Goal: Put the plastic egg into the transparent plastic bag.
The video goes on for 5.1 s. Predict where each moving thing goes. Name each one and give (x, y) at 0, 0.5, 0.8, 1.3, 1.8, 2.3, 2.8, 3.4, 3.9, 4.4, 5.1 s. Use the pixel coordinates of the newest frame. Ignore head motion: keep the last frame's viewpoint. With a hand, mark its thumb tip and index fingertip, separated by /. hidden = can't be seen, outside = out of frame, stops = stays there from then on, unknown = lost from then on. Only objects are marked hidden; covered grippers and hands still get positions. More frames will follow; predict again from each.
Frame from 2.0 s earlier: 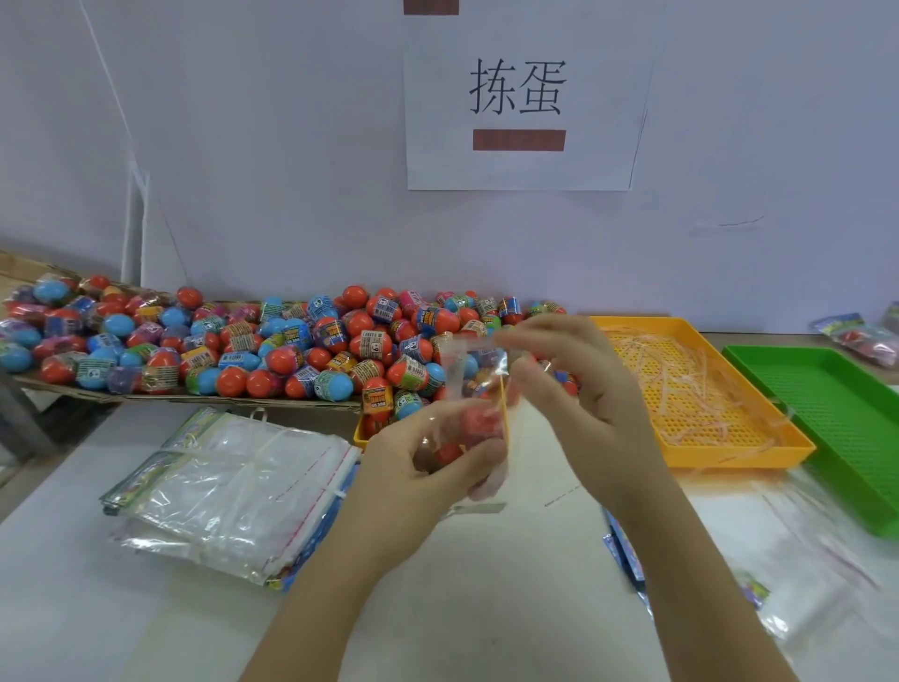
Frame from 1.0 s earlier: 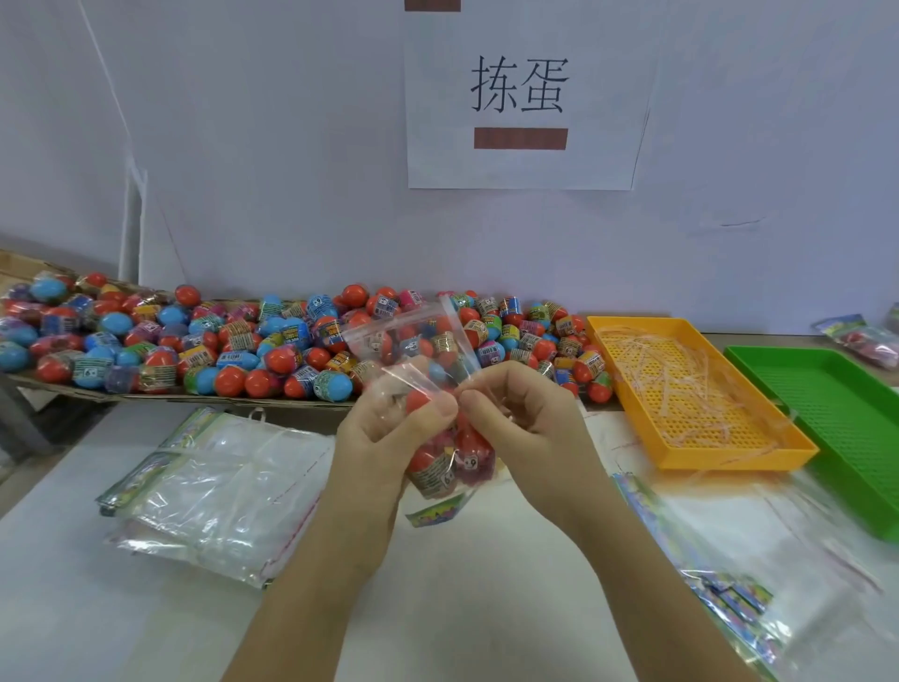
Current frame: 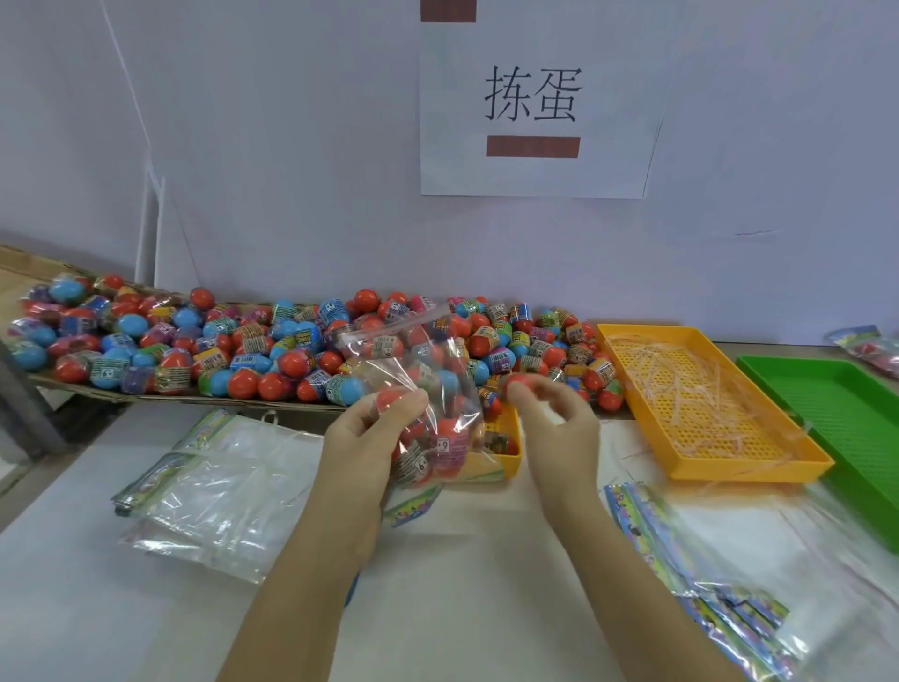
clear plastic bag with red eggs: (419, 408) (476, 431) (481, 435) (482, 435) (484, 430) (490, 410) (479, 408) (485, 431) (474, 471) (492, 501) (500, 496)
red plastic egg with tan label: (523, 389) (515, 367) (522, 382) (530, 398) (522, 414) (511, 414) (504, 425) (520, 438) hidden hidden hidden
thin adhesive backing strip: (398, 323) hidden hidden hidden hidden (501, 329) (482, 318) (478, 339) hidden hidden (498, 410)
left hand: (430, 399)/(434, 396) (507, 446)/(481, 405) (523, 463)/(497, 410) (527, 470)/(506, 418) (522, 465)/(503, 407) (495, 436)/(480, 391) (482, 425)/(472, 383) (426, 383)/(447, 374) (446, 398)/(467, 382) (477, 414)/(492, 391) (481, 419)/(504, 408)
right hand: (508, 381)/(511, 375) (513, 357)/(520, 355) (525, 369)/(528, 368) (534, 387)/(526, 380) (523, 401)/(517, 405) (556, 366)/(556, 310) (474, 399)/(473, 383) (504, 395)/(494, 411) (492, 385)/(481, 361) (480, 392)/(472, 390) (507, 373)/(495, 390)

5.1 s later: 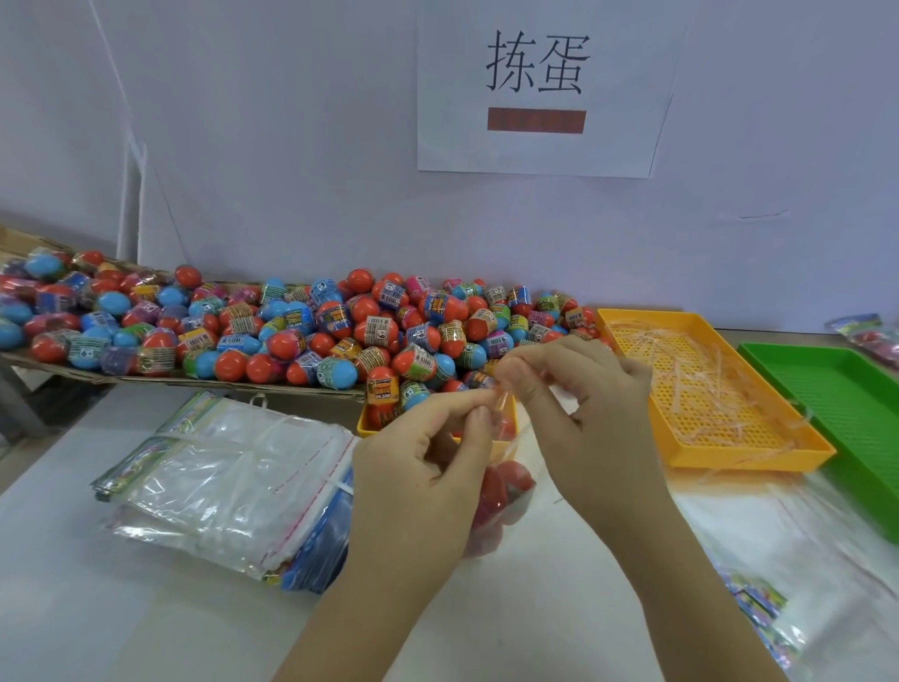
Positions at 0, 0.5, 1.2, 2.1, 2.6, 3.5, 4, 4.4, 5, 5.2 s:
clear plastic bag with red eggs: (497, 485) (477, 443) (461, 436) (462, 439) (464, 437) (467, 425) (463, 419) (468, 418) (472, 427) (477, 428)
red plastic egg with tan label: hidden (511, 452) (488, 434) (491, 433) (495, 434) (507, 421) (501, 402) (499, 395) stops
thin adhesive backing strip: (497, 395) (609, 354) (724, 386) (731, 394) hidden hidden hidden hidden hidden hidden
left hand: (479, 405)/(503, 393) (430, 384)/(446, 363) (407, 373)/(421, 353) (407, 375)/(427, 363) (413, 373)/(434, 351) (463, 402)/(461, 378) (438, 388)/(446, 362) (422, 371)/(439, 363) (422, 389)/(434, 368) (423, 394)/(434, 372)
right hand: (507, 357)/(494, 374) (677, 323)/(661, 332) (748, 408)/(735, 388) (720, 435)/(723, 389) (705, 333)/(759, 285) (484, 380)/(468, 367) (514, 369)/(494, 364) (514, 358)/(505, 371) (515, 369)/(510, 376) (512, 367)/(514, 369)

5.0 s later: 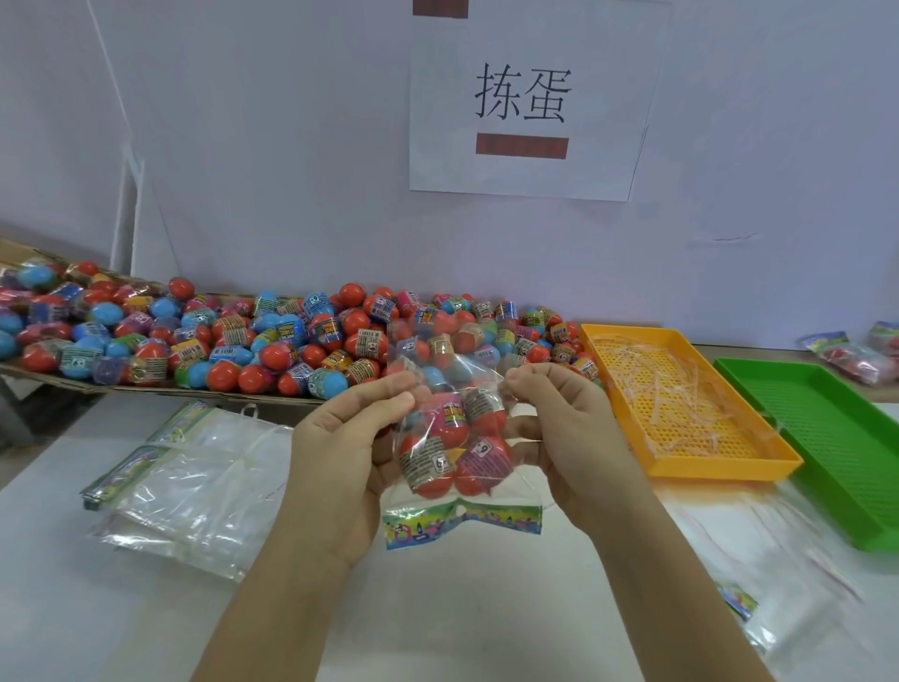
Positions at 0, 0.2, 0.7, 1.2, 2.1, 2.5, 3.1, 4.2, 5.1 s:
clear plastic bag with red eggs: (458, 436) (463, 437) (459, 434) (476, 446) (472, 445) (470, 451) (480, 458) (490, 477) (499, 480)
red plastic egg with tan label: (483, 408) (489, 406) (488, 406) (495, 405) (495, 406) (493, 413) (502, 415) (515, 430) (520, 429)
left hand: (410, 399)/(422, 378) (411, 404)/(423, 382) (410, 391)/(421, 372) (412, 398)/(430, 380) (406, 406)/(416, 361) (411, 402)/(432, 397) (411, 401)/(442, 391) (445, 408)/(448, 429) (444, 412)/(456, 428)
right hand: (499, 381)/(495, 387) (496, 379)/(499, 380) (516, 388)/(501, 380) (525, 396)/(509, 375) (538, 400)/(520, 368) (532, 405)/(527, 386) (545, 408)/(542, 394) (546, 410)/(537, 366) (552, 403)/(550, 390)

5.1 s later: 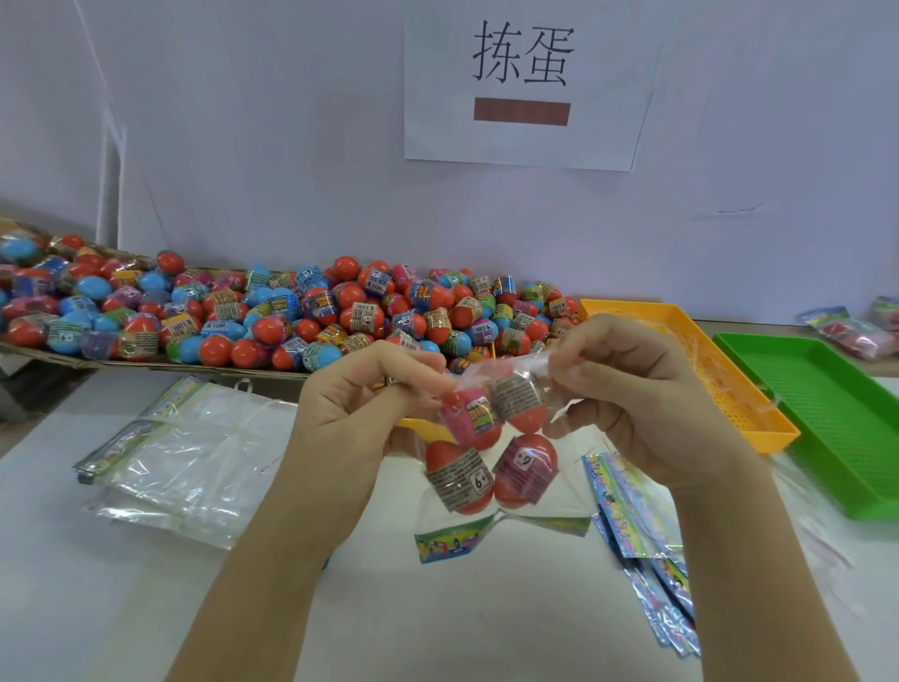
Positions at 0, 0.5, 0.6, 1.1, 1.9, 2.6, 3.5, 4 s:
clear plastic bag with red eggs: (496, 450) (474, 453) (475, 448) (493, 455) (493, 455) (471, 433) (499, 398) (448, 399)
red plastic egg with tan label: (518, 398) (501, 414) (504, 409) (526, 408) (527, 421) (507, 406) (525, 363) (477, 369)
left hand: (440, 383)/(453, 397) (427, 386)/(444, 382) (436, 380)/(444, 373) (444, 380)/(445, 384) (400, 399)/(430, 416) (446, 388)/(412, 339) (401, 339)/(412, 347) (391, 333)/(420, 343)
right hand: (551, 372)/(549, 359) (524, 373)/(512, 361) (523, 367)/(515, 368) (539, 372)/(556, 364) (566, 388)/(565, 381) (556, 368)/(538, 362) (554, 358)/(530, 340) (513, 359)/(501, 363)

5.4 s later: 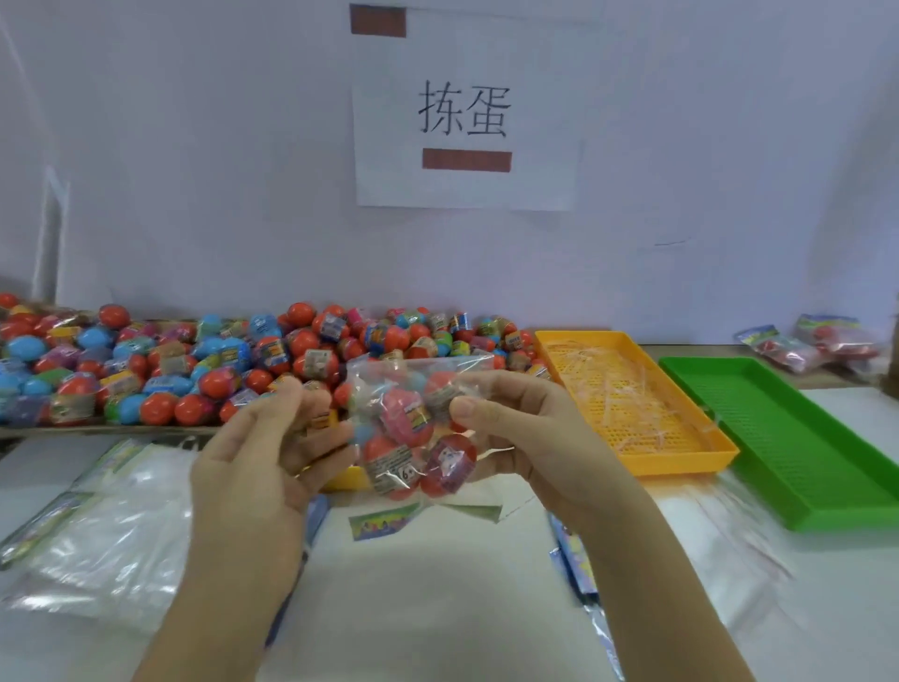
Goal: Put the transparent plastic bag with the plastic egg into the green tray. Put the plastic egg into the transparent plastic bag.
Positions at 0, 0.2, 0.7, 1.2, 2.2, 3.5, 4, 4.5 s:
clear plastic bag with colorful header: hidden hidden hidden (675, 560) (512, 368) (397, 424) (380, 404) (379, 405)
thin clear plastic strip: hidden hidden hidden hidden hidden (481, 420) (611, 405) (665, 396)

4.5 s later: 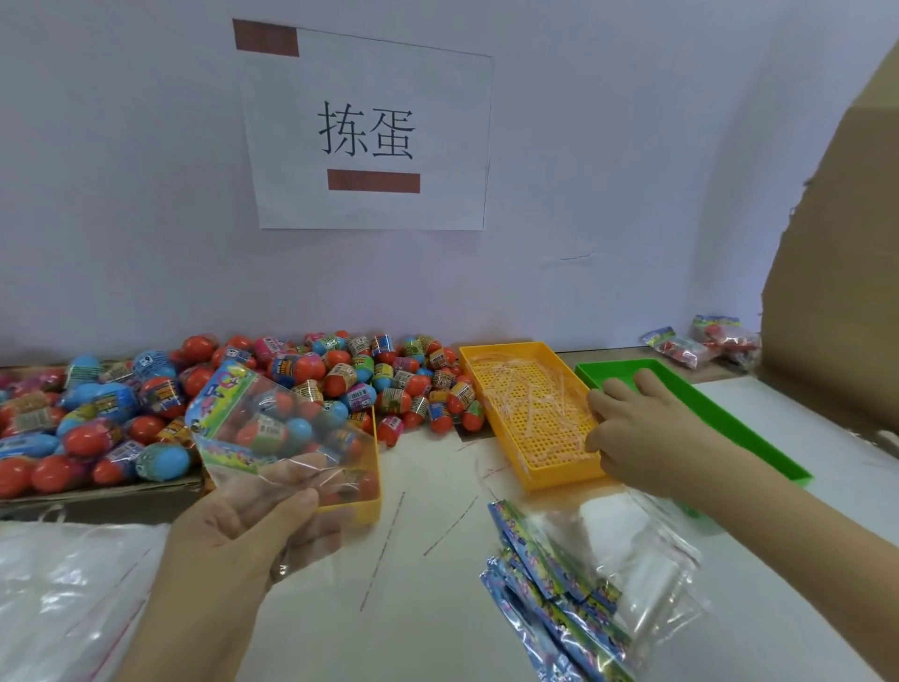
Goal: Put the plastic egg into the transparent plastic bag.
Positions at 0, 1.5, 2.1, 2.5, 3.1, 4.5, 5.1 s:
clear plastic bag with colorful header: (278, 450) (177, 464) (145, 464) (154, 464) (159, 467) (161, 442) (226, 443)
red plastic egg with green label: hidden hidden (367, 475) (341, 410) (317, 432) (255, 479) (246, 477)
left hand: (317, 499)/(328, 469) (248, 463)/(263, 438) (216, 458)/(223, 439) (229, 461)/(240, 447) (255, 464)/(268, 446) (247, 459)/(275, 442) (293, 468)/(329, 450)
right hand: (592, 446)/(584, 447) (352, 437)/(346, 431) (342, 467)/(363, 469) (330, 420)/(345, 389) (307, 458)/(321, 394) (280, 487)/(264, 464) (280, 493)/(287, 439)

